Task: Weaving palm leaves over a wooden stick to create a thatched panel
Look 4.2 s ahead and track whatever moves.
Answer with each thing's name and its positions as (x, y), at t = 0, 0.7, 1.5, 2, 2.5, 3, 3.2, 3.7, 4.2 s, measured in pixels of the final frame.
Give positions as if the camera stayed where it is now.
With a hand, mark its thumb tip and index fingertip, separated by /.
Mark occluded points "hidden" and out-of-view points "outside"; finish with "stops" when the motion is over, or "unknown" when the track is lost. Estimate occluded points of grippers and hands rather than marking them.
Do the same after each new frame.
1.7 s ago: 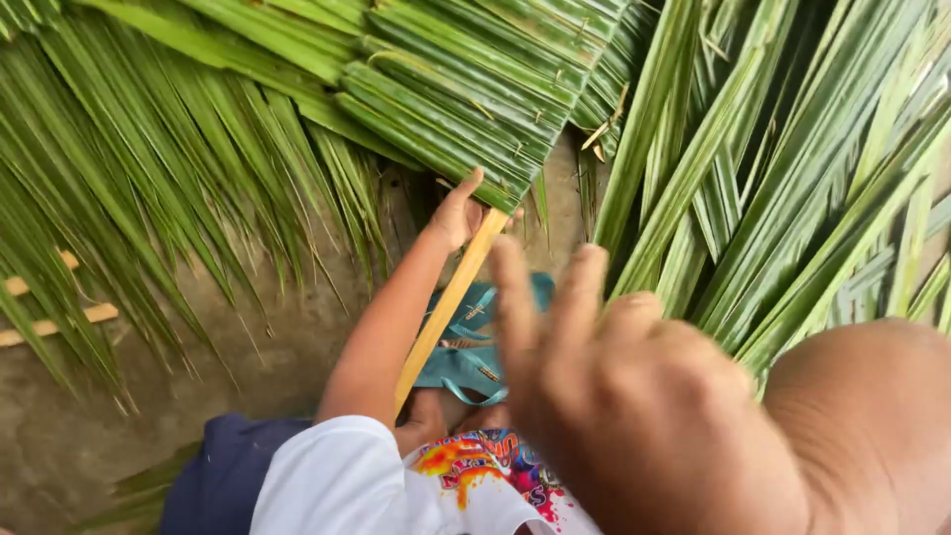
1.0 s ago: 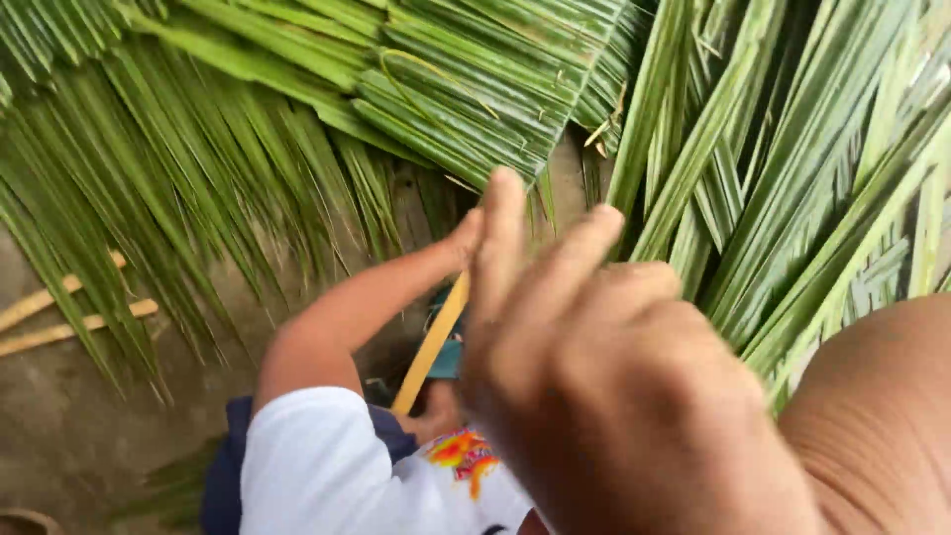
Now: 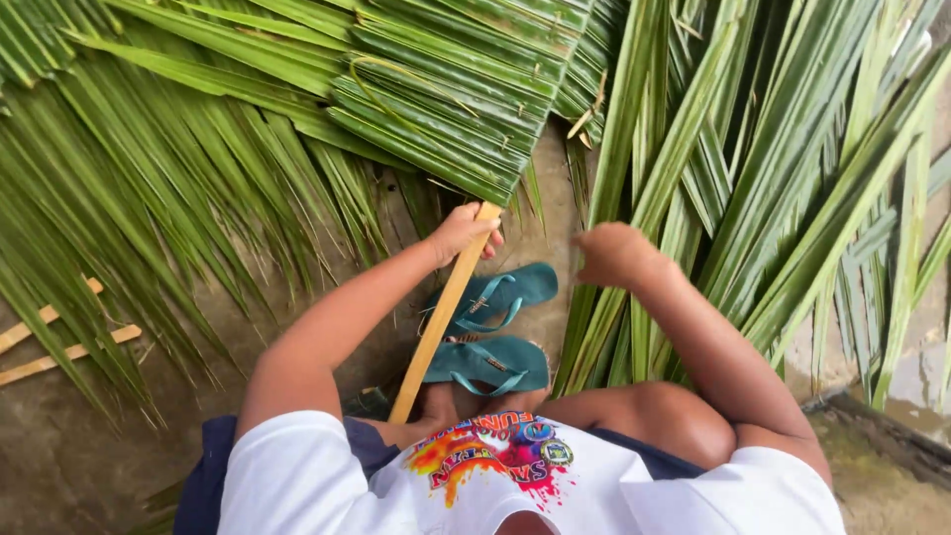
woven palm leaf panel: (453, 89) (424, 116) stops
long wooden stick: (443, 312) (462, 244) stops
pair of long palm leaves: (612, 171) (598, 189) (604, 197) (605, 179) (607, 160) (620, 111) (548, 139) (487, 205) (491, 203)
left hand: (498, 221)/(494, 217) (604, 166)/(575, 114) (594, 140)/(597, 122) (604, 123)/(606, 98) (612, 110)/(613, 86) outside/(575, 32) (449, 101)/(434, 75) (453, 182)/(427, 183) (456, 186)/(443, 183)
right hand: (578, 281)/(582, 249) (602, 192)/(595, 180) (635, 172)/(635, 163) (637, 158)/(640, 151) (629, 149)/(635, 144) (635, 136)/(641, 139) (615, 183)/(618, 177) (503, 216)/(505, 210) (504, 211)/(525, 210)

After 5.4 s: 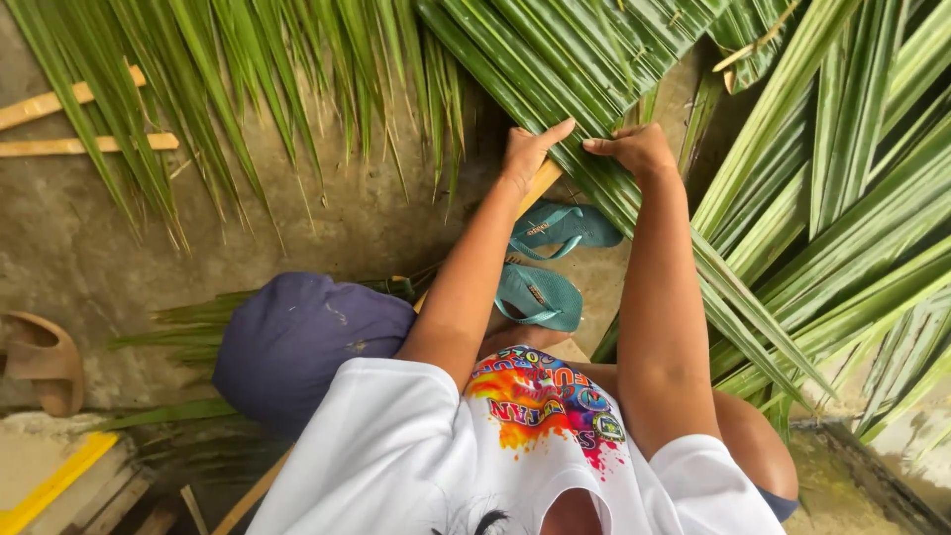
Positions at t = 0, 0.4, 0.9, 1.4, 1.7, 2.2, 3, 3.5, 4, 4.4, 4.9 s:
woven palm leaf panel: (609, 42) (609, 42) (609, 42) (609, 42) (609, 42) (609, 42) (609, 42) outside outside outside outside
long wooden stick: (541, 181) (541, 181) (541, 181) (541, 181) (541, 181) (541, 181) (541, 181) (536, 151) (533, 158) (432, 262) (421, 286)
pair of long palm leaves: (587, 160) (594, 166) (593, 164) (604, 163) (599, 156) (591, 149) (562, 109) (502, 31) (514, 37) (509, 23) (512, 32)
left hand: (584, 123)/(568, 121) (588, 130)/(572, 126) (595, 129)/(577, 128) (580, 130)/(562, 137) (583, 131)/(564, 136) (585, 132)/(565, 135) (582, 102)/(554, 118) (531, 51)/(530, 51) (577, 48)/(560, 61) (599, 53)/(561, 46) (598, 59)/(572, 79)
right hand: (583, 148)/(612, 140) (589, 153)/(614, 145) (594, 154)/(618, 157) (648, 134)/(653, 134) (605, 172)/(626, 154) (582, 142)/(622, 148) (593, 103)/(597, 109) (588, 70)/(593, 74) (596, 82)/(600, 86) (613, 78)/(624, 73) (605, 76)/(601, 82)

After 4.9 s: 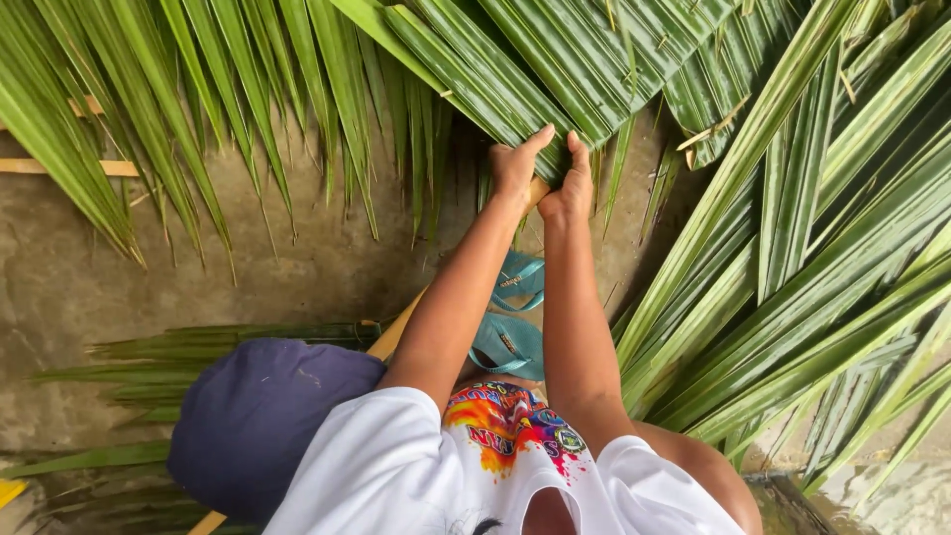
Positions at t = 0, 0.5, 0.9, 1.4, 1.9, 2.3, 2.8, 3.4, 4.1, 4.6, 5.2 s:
woven palm leaf panel: (602, 52) (607, 55) (605, 55) (606, 57) (598, 57) (602, 54) (598, 55) (583, 73) (575, 77) stops
long wooden stick: (394, 330) (398, 341) (539, 190) (541, 191) (548, 181) (556, 175) (558, 170) (531, 203) (533, 199) (532, 196) (533, 190)
pair of long palm leaves: (490, 92) (493, 89) (492, 83) (486, 80) (484, 83) (489, 77) (497, 64) (486, 92) (479, 91) (471, 85) (470, 83)
left hand: (568, 125)/(544, 138) (558, 131)/(532, 145) (585, 106)/(544, 128) (583, 97)/(538, 121) (586, 97)/(551, 127) (564, 104)/(560, 118) (577, 96)/(568, 111) (572, 123)/(536, 138) stops
right hand: (574, 137)/(570, 141) (600, 127)/(582, 132) (596, 153)/(584, 144) (548, 167)/(555, 157) (568, 164)/(547, 173) (578, 164)/(557, 170) (583, 156)/(553, 169) (595, 147)/(593, 151) (568, 171)/(567, 177) (557, 181)/(560, 187) (564, 162)/(563, 176)

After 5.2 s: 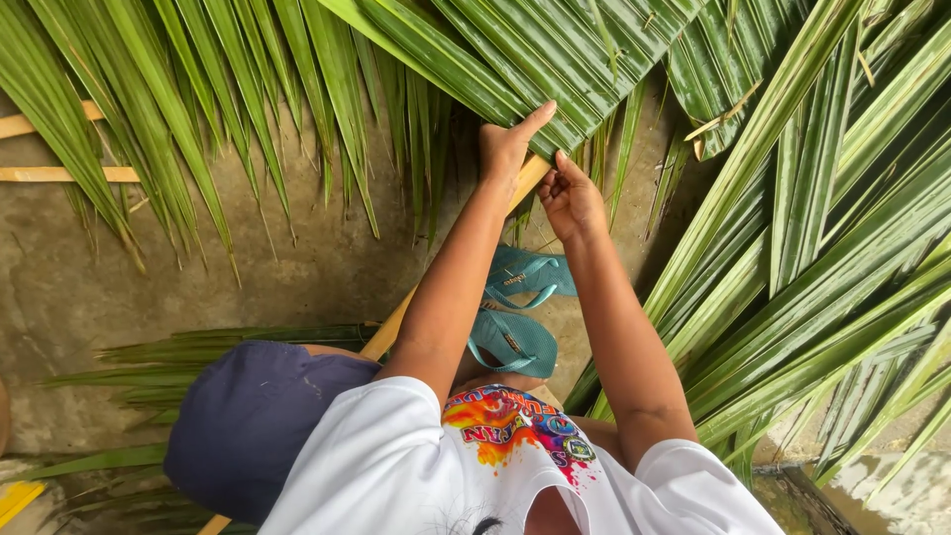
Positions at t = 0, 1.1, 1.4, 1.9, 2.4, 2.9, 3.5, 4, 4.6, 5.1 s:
long wooden stick: (528, 178) (535, 184) (534, 180) (531, 181) (535, 180) (534, 183) (539, 181) (398, 333) (414, 314) (409, 317)
pair of long palm leaves: (464, 71) (474, 72) (475, 70) (477, 74) (474, 68) (478, 71) (473, 67) (484, 73) stops
thin green stitching strip: (606, 39) (606, 39) (606, 39) (606, 39) (606, 39) (606, 39) (606, 39) (616, 23) (706, 112) (661, 98)
left hand: (561, 108)/(539, 127) (558, 110)/(543, 130) (563, 107)/(537, 132) (568, 106)/(540, 125) (577, 94)/(547, 122) (590, 103)/(549, 129) (577, 112)/(549, 136) (569, 119)/(553, 138) (570, 108)/(546, 127) (565, 107)/(537, 135)
right hand: (561, 152)/(560, 166) (569, 125)/(553, 105) (625, 121)/(638, 126) (579, 116)/(579, 124) (580, 106)/(578, 114) (569, 114)/(568, 119) (572, 105)/(572, 114) (602, 17)/outside (612, 97)/(625, 102) (604, 98)/(609, 101)

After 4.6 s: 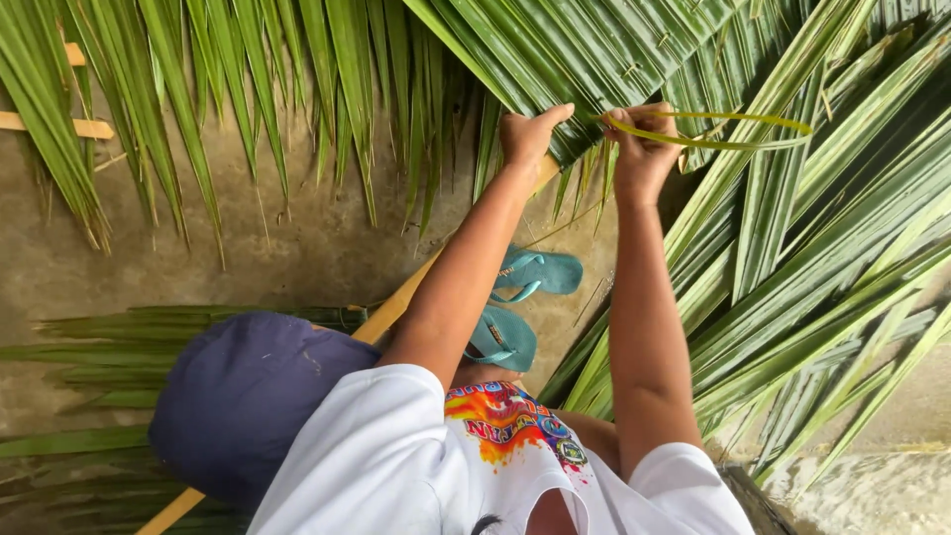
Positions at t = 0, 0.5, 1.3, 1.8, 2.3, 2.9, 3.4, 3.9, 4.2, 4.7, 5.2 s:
woven palm leaf panel: (580, 56) (580, 56) (579, 52) (557, 41) (558, 45) (563, 48) (568, 46) (568, 49) (565, 50) (573, 46) (586, 41)
long wooden stick: (395, 302) (392, 304) (383, 312) (371, 300) (365, 304) (364, 306) (364, 308) (364, 311) (363, 316) (372, 322) (380, 307)
pair of long palm leaves: (498, 67) (498, 65) (497, 61) (475, 42) (473, 40) (480, 43) (481, 45) (481, 47) (481, 50) (486, 57) (491, 52)
thin green stitching strip: (713, 128) (669, 110) (602, 89) (592, 40) (585, 28) (596, 41) (601, 39) (608, 48) (609, 55) (620, 94) hidden
left hand: (572, 112)/(544, 128) (567, 110)/(538, 134) (563, 113)/(548, 127) (553, 87)/(550, 83) (548, 88)/(545, 85) (552, 86)/(545, 93) (555, 90)/(548, 93) (558, 89)/(549, 103) (556, 97)/(548, 99) (563, 105)/(550, 123) (572, 110)/(540, 125)
right hand: (616, 105)/(627, 112) (609, 105)/(614, 109) (594, 105)/(603, 108) (612, 116)/(612, 108) (568, 111)/(568, 119) (570, 92)/(565, 112) (567, 90)/(558, 106) (555, 115)/(555, 125) (563, 134)/(563, 141) (565, 126)/(565, 124) (591, 336)/(550, 338)

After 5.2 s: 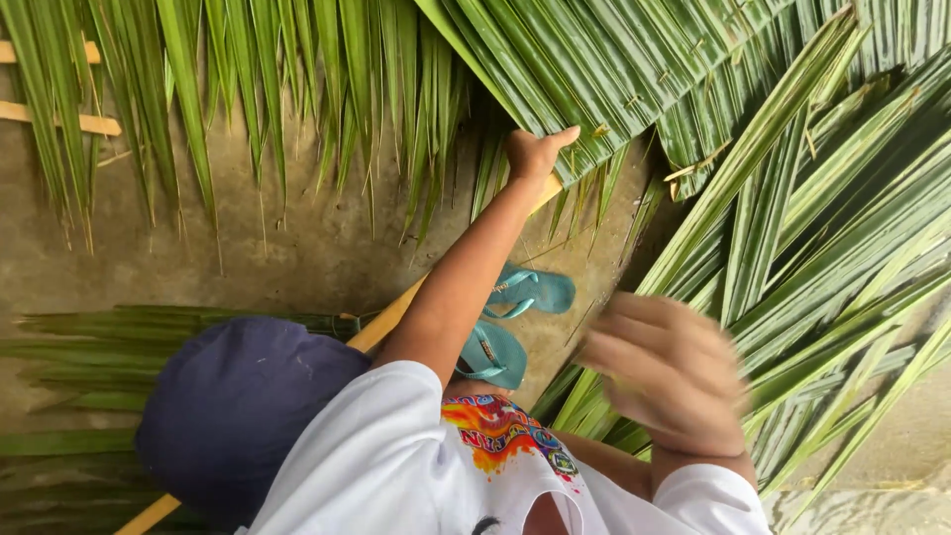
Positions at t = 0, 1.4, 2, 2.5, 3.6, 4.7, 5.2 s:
woven palm leaf panel: (594, 67) (569, 66) (593, 79) (596, 80) (583, 68) (587, 61) (582, 67)
long wooden stick: (386, 318) (382, 330) stops
thin green stitching strip: hidden (629, 94) (645, 92) (579, 132) (643, 126) (653, 109) (653, 109)
left hand: (580, 131)/(547, 145) (576, 133)/(547, 160) (581, 125)/(562, 155) (590, 132)/(562, 152) (562, 95)/(552, 120) (550, 98)/(536, 126) (573, 104)/(558, 128)
right hand: (612, 345)/(574, 346) (590, 73)/(588, 75) (608, 129)/(590, 165) (545, 202)/(538, 251) (612, 99)/(636, 75) (585, 108)/(608, 103) (588, 106)/(608, 107)

